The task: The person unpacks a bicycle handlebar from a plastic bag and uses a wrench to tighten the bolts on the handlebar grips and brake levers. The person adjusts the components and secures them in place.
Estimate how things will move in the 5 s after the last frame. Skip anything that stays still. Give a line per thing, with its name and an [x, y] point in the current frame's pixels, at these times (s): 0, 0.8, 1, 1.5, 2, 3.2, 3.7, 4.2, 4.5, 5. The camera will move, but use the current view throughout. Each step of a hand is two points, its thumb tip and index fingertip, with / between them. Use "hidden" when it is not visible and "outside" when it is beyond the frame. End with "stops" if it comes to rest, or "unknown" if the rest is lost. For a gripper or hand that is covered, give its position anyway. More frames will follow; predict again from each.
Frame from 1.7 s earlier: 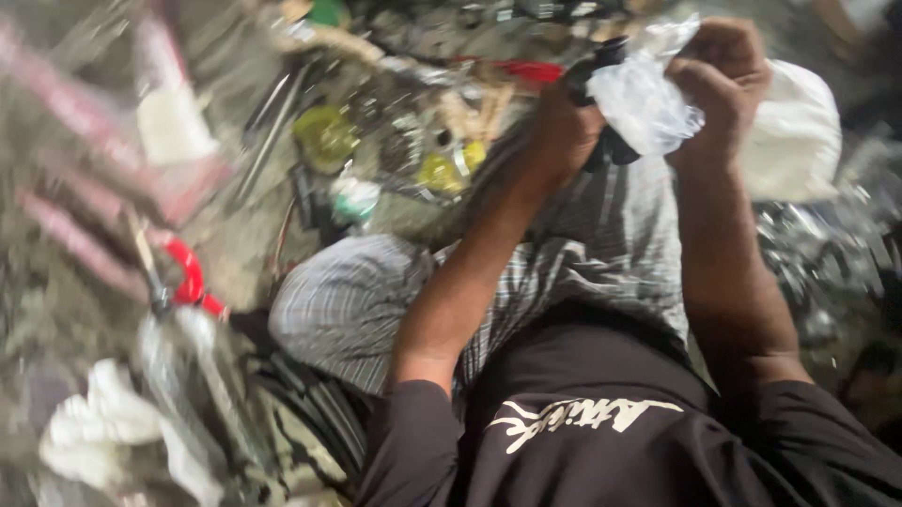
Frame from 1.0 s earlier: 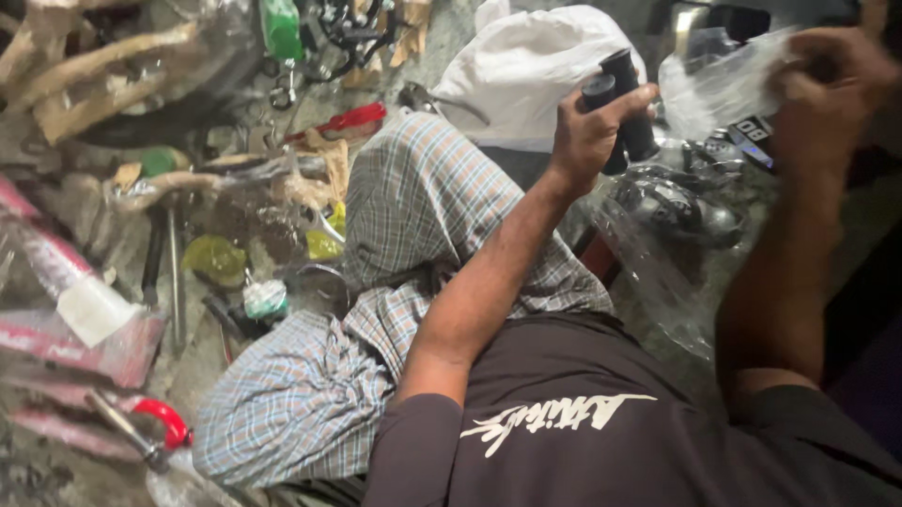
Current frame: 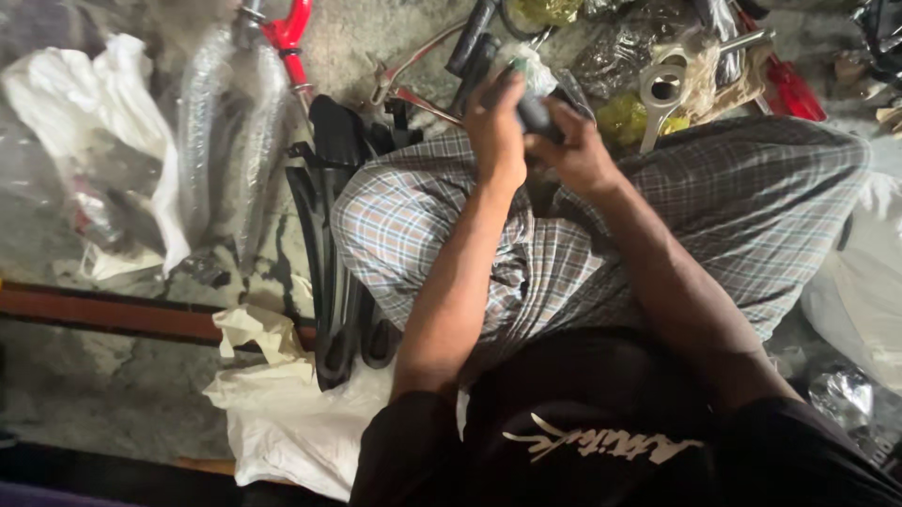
black rubber handlebar grip: [537, 115] [597, 5] outside outside outside [628, 180] [651, 188] [671, 181] [670, 166] [644, 156]
left hand: [523, 77]/[511, 64] [561, 87]/[550, 83] [558, 86]/[548, 85] [558, 81]/[552, 84] [532, 59]/[565, 55] [486, 42]/[526, 37] [535, 26]/[550, 16] [538, 4]/[554, 18] [532, 7]/[545, 22] [518, 14]/[532, 26]
right hand: [530, 147]/[533, 116] outside outside outside outside [612, 209]/[615, 170] [654, 200]/[645, 170] [691, 167]/[656, 157] [657, 174]/[676, 130] [628, 164]/[642, 124]

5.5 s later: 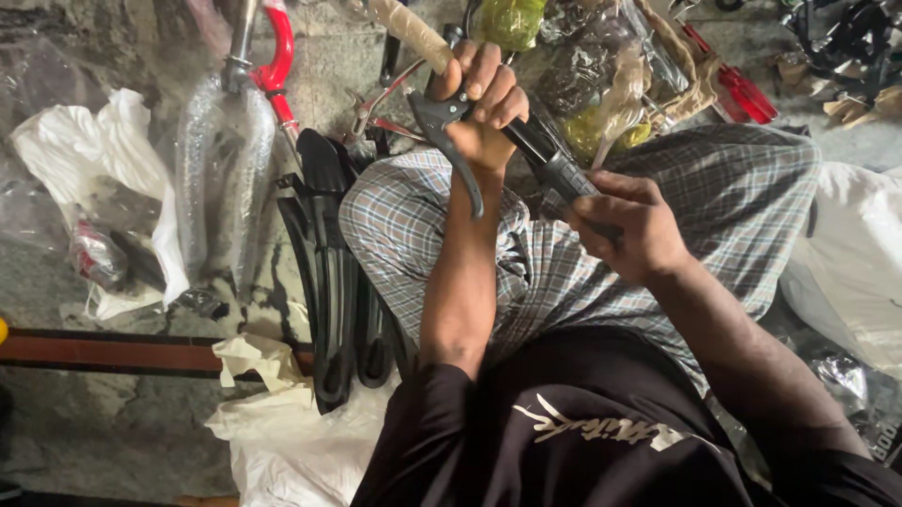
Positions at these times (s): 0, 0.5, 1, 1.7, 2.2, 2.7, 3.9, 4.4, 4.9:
black rubber handlebar grip: [582, 199] [571, 201] [548, 184] [498, 149] [596, 144] [663, 111] outside outside outside
paper-wrapped bicycle handlebar with brake levers: [378, 6] [368, 6] outside outside [349, 22] [341, 54] [354, 38] [350, 44] [360, 42]
left hand: [448, 66]/[461, 75] [449, 78]/[461, 86] [447, 113]/[464, 46] outside [356, 12]/[382, 21] [348, 36]/[372, 36] [471, 72]/outside [477, 49]/[489, 17] [488, 53]/[515, 65]
right hand: [583, 206]/[566, 188] [561, 218]/[555, 194] [521, 190]/[533, 174] [572, 141]/[579, 112] [569, 163]/[583, 116] [694, 101]/[682, 83] outside [641, 15]/outside [712, 49]/[739, 37]

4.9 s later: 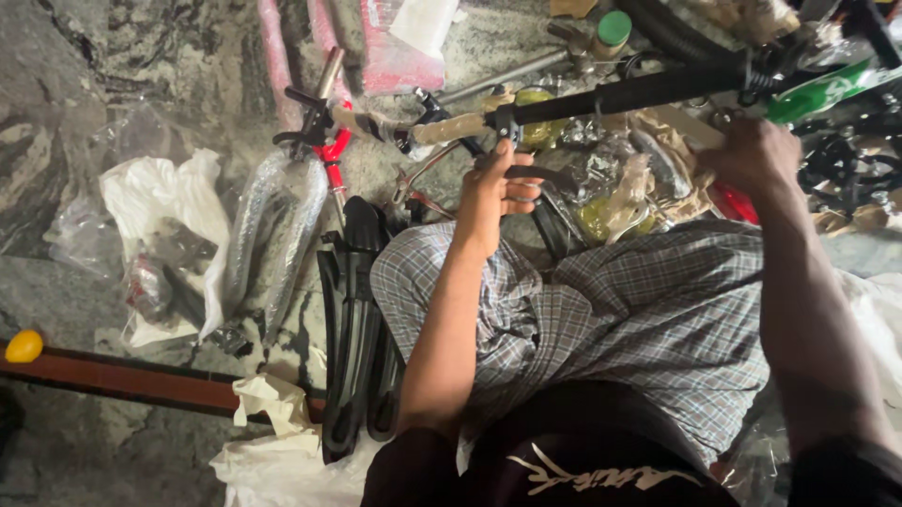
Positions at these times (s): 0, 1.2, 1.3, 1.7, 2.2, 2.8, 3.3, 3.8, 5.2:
black rubber handlebar grip: [669, 86] [713, 128] [696, 138] [674, 137] [703, 141] [681, 165] [682, 164] [702, 150] [625, 153]
paper-wrapped bicycle handlebar with brake levers: [403, 138] [408, 118] [399, 105] [389, 121] [424, 142] [434, 183] [437, 211] [433, 203] [415, 197]
large steel open-ended wrench: [693, 127] [778, 124] [800, 145] [802, 159] [786, 116] [799, 128] [812, 121] [769, 155] [702, 163]
left hand: [503, 151]/[525, 162] [496, 104]/[503, 94] [497, 106]/[504, 96] [487, 122]/[492, 107] [529, 139]/[536, 126] [520, 178]/[524, 196] [588, 199]/[567, 190] [582, 180]/[572, 171] [554, 173]/[544, 165]
right hand: [694, 159]/[716, 151] [758, 188]/[740, 195] [776, 187]/[747, 193] [757, 176]/[734, 178] [811, 142]/[739, 113] [731, 154]/[729, 141] [749, 157]/[731, 157] [756, 186]/[741, 191] [717, 195]/[708, 201]

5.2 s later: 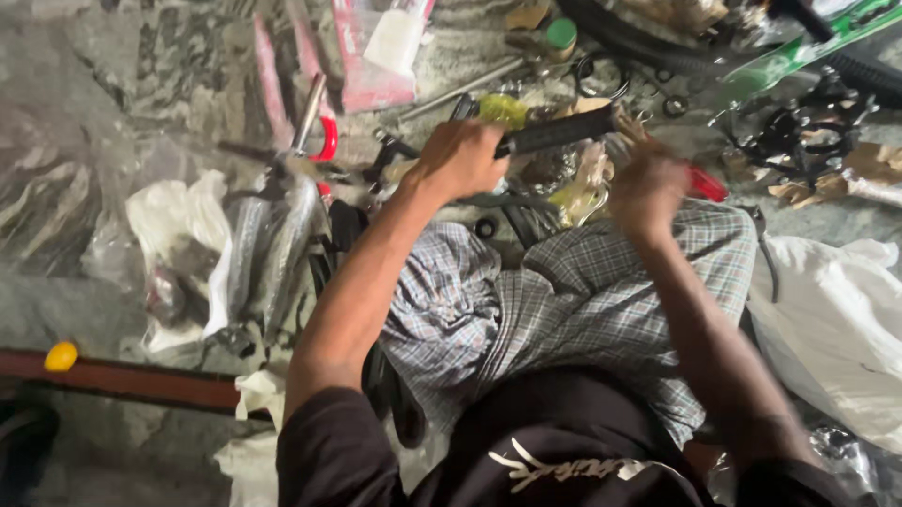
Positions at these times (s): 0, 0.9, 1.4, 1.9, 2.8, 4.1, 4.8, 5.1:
black rubber handlebar grip: [561, 132] [580, 149] [567, 132] [557, 141] [552, 133] [549, 141] [532, 152] [527, 151]
paper-wrapped bicycle handlebar with brake levers: [378, 182] [393, 163] [386, 175] [376, 172] [378, 168] [381, 188] [364, 173] [366, 178]
large steel open-ended wrench: [634, 137] [645, 106] [634, 139] [722, 133] [641, 150] [615, 161] [610, 149] [589, 171]
left hand: [499, 155]/[491, 149] [518, 166]/[506, 142] [507, 157]/[497, 145] [521, 174]/[491, 146] [520, 171]/[494, 126] [513, 168]/[494, 134] [494, 183]/[486, 153] [496, 178]/[485, 151]
right hand: [652, 165]/[645, 171] [603, 131]/[606, 130] [739, 136]/[741, 127] [697, 141]/[696, 130] [638, 162]/[637, 164] [616, 185]/[618, 178] [611, 184]/[606, 178] [604, 185]/[599, 190]

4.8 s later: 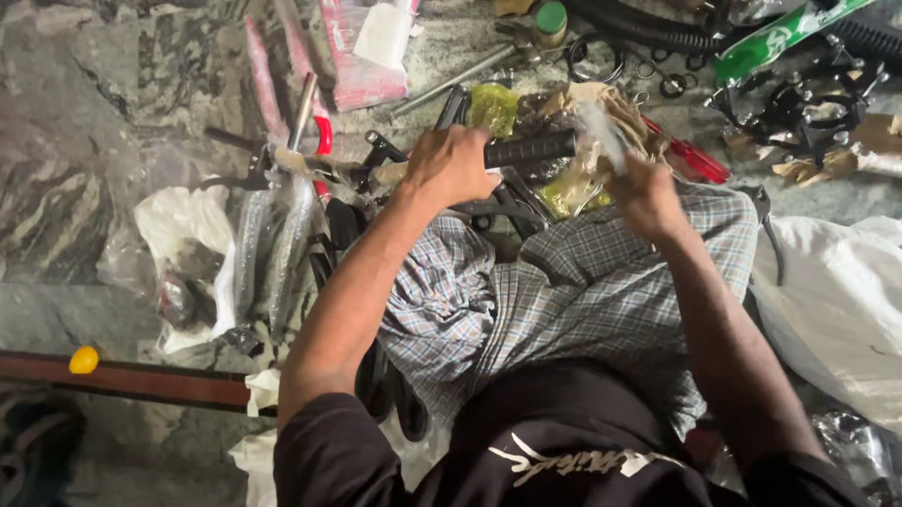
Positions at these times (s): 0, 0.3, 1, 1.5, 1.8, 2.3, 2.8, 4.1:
black rubber handlebar grip: [530, 149] [524, 149] [533, 226] [462, 266] [438, 235] [442, 190] [435, 183] hidden
paper-wrapped bicycle handlebar with brake levers: [361, 177] [362, 182] [391, 100] [537, 78] [557, 73] [605, 86] [596, 101] [571, 116]
large steel open-ended wrench: [610, 144] [588, 167] [613, 127] [595, 99] [607, 104] [633, 122] [625, 119] [612, 128]
left hand: [492, 182]/[483, 152] [494, 178]/[482, 151] [491, 192]/[491, 188] [496, 215]/[474, 222] [452, 172]/[475, 165] [459, 220]/[440, 207] [441, 168]/[437, 154] [485, 196]/[473, 135]
right hand: [612, 179]/[607, 173] [606, 180]/[600, 185] [598, 133]/[578, 144] [595, 101]/[567, 96] [567, 120]/[571, 111] [596, 121]/[615, 109] [584, 137]/[605, 124] [583, 159]/[590, 138]

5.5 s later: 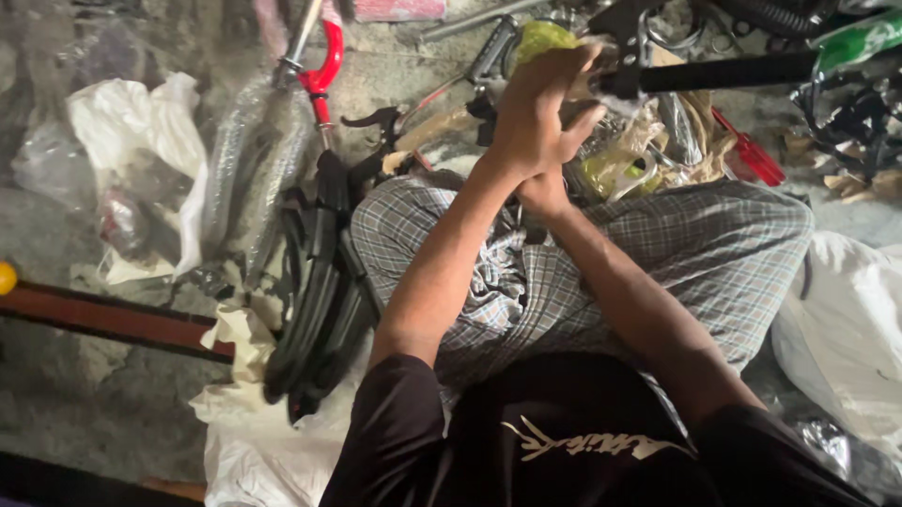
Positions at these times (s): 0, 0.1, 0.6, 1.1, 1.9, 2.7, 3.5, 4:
black rubber handlebar grip: [364, 172] [361, 175] [371, 165] [360, 127] [364, 133] [369, 130] [375, 131] [378, 119]
black rubber handlebar grip: [561, 192] [561, 192] [561, 192] [561, 192] [561, 177] [768, 155] [847, 172] [811, 204]
paper-wrapped bicycle handlebar with brake levers: [488, 110] [480, 114] [489, 110] [482, 83] [484, 94] [498, 84] [500, 96] [503, 93]
large steel open-ended wrench: hidden hidden [571, 167] [627, 163] [627, 149] stops
left hand: [602, 106]/[597, 41] [582, 106]/[583, 60] [590, 110]/[607, 96] [573, 89]/[589, 67] [590, 91]/[571, 94] [640, 105]/[604, 82] [616, 115]/[600, 108] [633, 128]/[598, 126]
right hand: [510, 161]/[516, 124] [517, 168]/[517, 140] [555, 183]/[555, 173] [623, 145]/[627, 129] [553, 190]/[556, 167] [835, 158]/[851, 127] [859, 179]/[875, 154] [794, 232]/[801, 180]

